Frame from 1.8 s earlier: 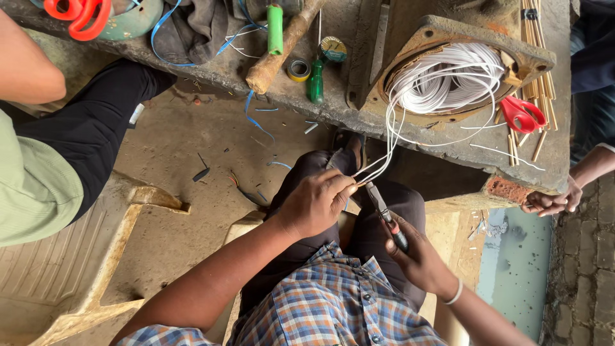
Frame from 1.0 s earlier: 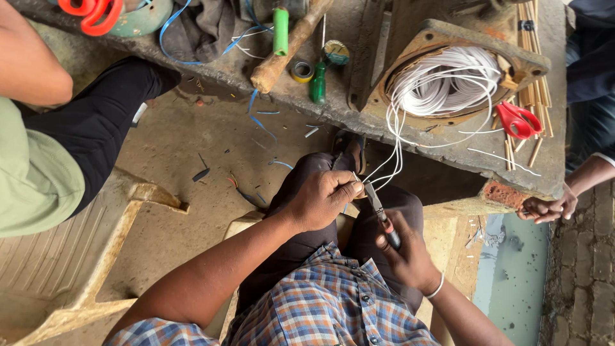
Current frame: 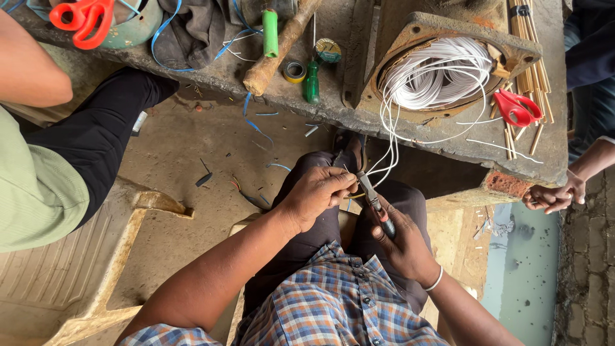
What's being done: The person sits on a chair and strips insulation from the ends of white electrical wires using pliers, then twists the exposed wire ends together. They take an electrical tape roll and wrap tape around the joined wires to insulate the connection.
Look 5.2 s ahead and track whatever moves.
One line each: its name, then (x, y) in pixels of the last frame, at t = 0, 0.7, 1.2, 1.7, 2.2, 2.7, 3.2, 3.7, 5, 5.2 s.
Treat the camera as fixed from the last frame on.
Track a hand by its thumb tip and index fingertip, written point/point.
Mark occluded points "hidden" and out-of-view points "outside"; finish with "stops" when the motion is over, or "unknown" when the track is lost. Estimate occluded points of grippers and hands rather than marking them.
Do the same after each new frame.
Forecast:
pliers with red and black handles: (377, 206) (391, 216) (379, 208) (389, 216) (394, 218) (397, 221) (396, 219) (389, 212) stops
left hand: (350, 177)/(354, 193) (357, 186)/(359, 180) (356, 177)/(360, 194) (365, 185)/(361, 185) (368, 189)/(369, 197) (370, 199)/(369, 196) (363, 203)/(360, 198) (362, 179)/(367, 189) (363, 194)/(357, 190) (358, 194)/(356, 184)
right hand: (372, 229)/(380, 195) (390, 245)/(386, 223) (374, 235)/(376, 205) (383, 240)/(384, 229) (392, 243)/(391, 223) (393, 248)/(393, 229) (392, 244)/(391, 227) (386, 237)/(387, 217) (389, 242)/(386, 223) (388, 242)/(386, 225)

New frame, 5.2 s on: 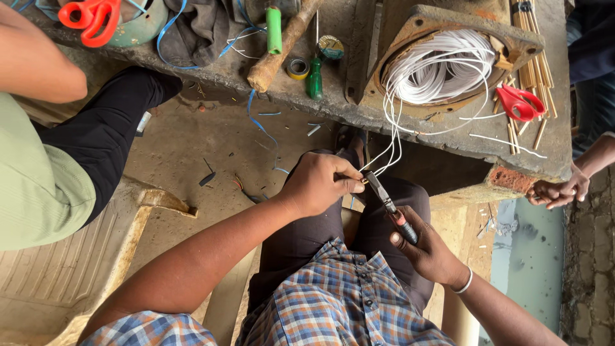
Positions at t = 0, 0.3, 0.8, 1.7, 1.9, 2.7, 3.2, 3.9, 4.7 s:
pliers with red and black handles: (390, 207) (388, 210) (396, 208) (384, 214) (387, 214) (418, 218) (383, 168) (377, 174) (426, 206)
white electrical lead wires: (395, 144) (394, 141) (397, 145) (383, 144) (384, 145) (378, 143) (371, 151) stops
left hand: (358, 187)/(357, 176) (358, 187)/(351, 184) (363, 186)/(360, 182) (347, 194)/(350, 185) (356, 190)/(354, 187) (352, 182)/(348, 183) (356, 198)/(350, 196) (347, 188)/(343, 188) (334, 182)/(337, 183)
right hand: (389, 236)/(387, 219) (386, 238)/(384, 222) (395, 235)/(392, 223) (385, 243)/(384, 233) (381, 240)/(382, 234) (452, 257)/(443, 227) (427, 158)/(348, 138) (411, 164)/(352, 145) (439, 234)/(431, 199)

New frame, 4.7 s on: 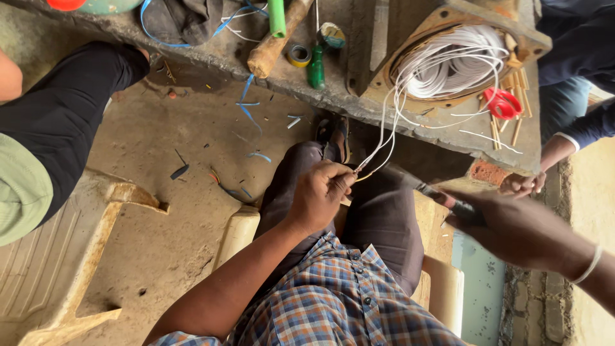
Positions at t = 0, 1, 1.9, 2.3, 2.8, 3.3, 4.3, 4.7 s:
pliers with red and black handles: (437, 196) (399, 203) (368, 196) (415, 221) (425, 157) (403, 154) (440, 176) (416, 187)
white electrical lead wires: (387, 140) (391, 134) (393, 137) (392, 136) (388, 133) (386, 131) (384, 133) (378, 126)
left hand: (353, 174)/(354, 174) (361, 173)/(356, 173) (356, 170)/(354, 176) (366, 173)/(366, 167) (365, 174)/(362, 169) (371, 183)/(364, 180) (363, 174)/(359, 171) (354, 167)/(355, 161)
right hand: (452, 222)/(440, 190) (414, 234)/(411, 231) (360, 218)/(360, 201) (431, 251)/(415, 234) (477, 141)/(430, 124) (437, 140)/(386, 118) (475, 198)/(470, 175) (438, 200)/(449, 210)

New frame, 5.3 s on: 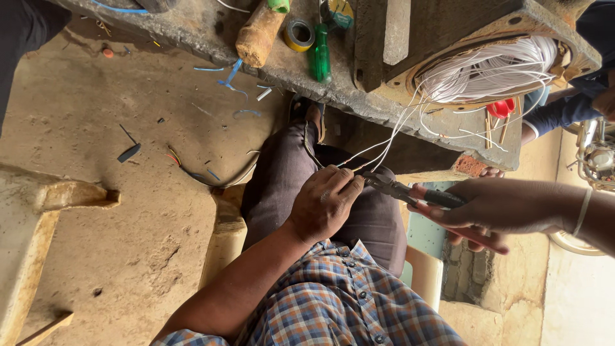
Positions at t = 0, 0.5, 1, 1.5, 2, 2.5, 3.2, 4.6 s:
pliers with red and black handles: (413, 195) (374, 201) (355, 199) (443, 202) (370, 151) (369, 161) (418, 165) (414, 225)
white electrical lead wires: (390, 140) (390, 131) (387, 128) (389, 138) (350, 153) (349, 155) (388, 133) (402, 148)
left hand: (355, 188)/(359, 180) (355, 172)/(349, 172) (347, 163)/(344, 169) (358, 181)/(356, 179) (356, 185)/(351, 183) (354, 189)/(353, 187) (357, 178)/(357, 180) (402, 201)/(400, 199)
right hand: (436, 213)/(448, 225) (385, 230)/(361, 213) (351, 226)/(337, 213) (497, 217)/(444, 195) (397, 126)/(338, 117) (397, 146)/(349, 127) (435, 148)/(415, 136) (401, 234)/(432, 218)

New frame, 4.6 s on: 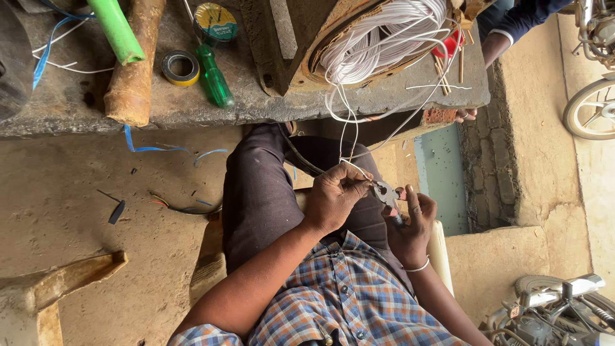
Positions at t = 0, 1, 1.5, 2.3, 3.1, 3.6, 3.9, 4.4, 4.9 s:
pliers with red and black handles: (394, 199) (386, 204) (382, 202) (385, 216) hidden hidden hidden hidden hidden
white electrical lead wires: (348, 130) (348, 130) (346, 129) (346, 130) (327, 132) (317, 133) stops
smartphone in green case: hidden hidden hidden hidden hidden (325, 322) (323, 241) (330, 248) (399, 322)
left hand: (368, 184)/(364, 182) (366, 186)/(364, 183) (364, 184)/(364, 179) (363, 184)/(366, 177) (319, 182)/(318, 171) (246, 293)/(313, 246) (250, 227)/(332, 201) (282, 222)/(354, 196) outside/(353, 344)
right hand: (386, 211)/(409, 187) (378, 218)/(387, 187) (371, 221)/(384, 187) (380, 236)/(384, 209) outside (395, 324)/(349, 307) (377, 221)/(319, 237) (377, 220)/(321, 245) outside

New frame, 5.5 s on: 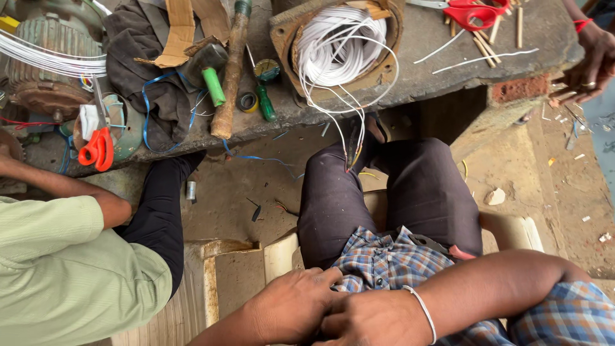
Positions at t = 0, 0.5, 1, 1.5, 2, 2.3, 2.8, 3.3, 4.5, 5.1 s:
smartphone in green case: (353, 343) outside stops
tape roll with yellow and teal label: (266, 70) (266, 70) (257, 73) (350, 201) (377, 242) (381, 229) (382, 218) (409, 202) (399, 223) (406, 193)
left hand: (331, 318)/(350, 298) (283, 113)/(278, 86) (281, 88)/(249, 49) (356, 206)/(351, 177) (368, 239)/(365, 235) (378, 235)/(374, 218) (370, 224)/(372, 208) (339, 196)/(343, 198) (399, 250)/(380, 232) (397, 257)/(405, 257)
right hand: outside/(337, 345) (378, 204)/(375, 197) (387, 198)/(386, 189) (392, 204)/(369, 188) (383, 268)/(383, 231) (381, 250)/(388, 220) (382, 232)/(388, 213) (408, 212)/(411, 182) (406, 244)/(405, 214) (430, 191)/(405, 191)

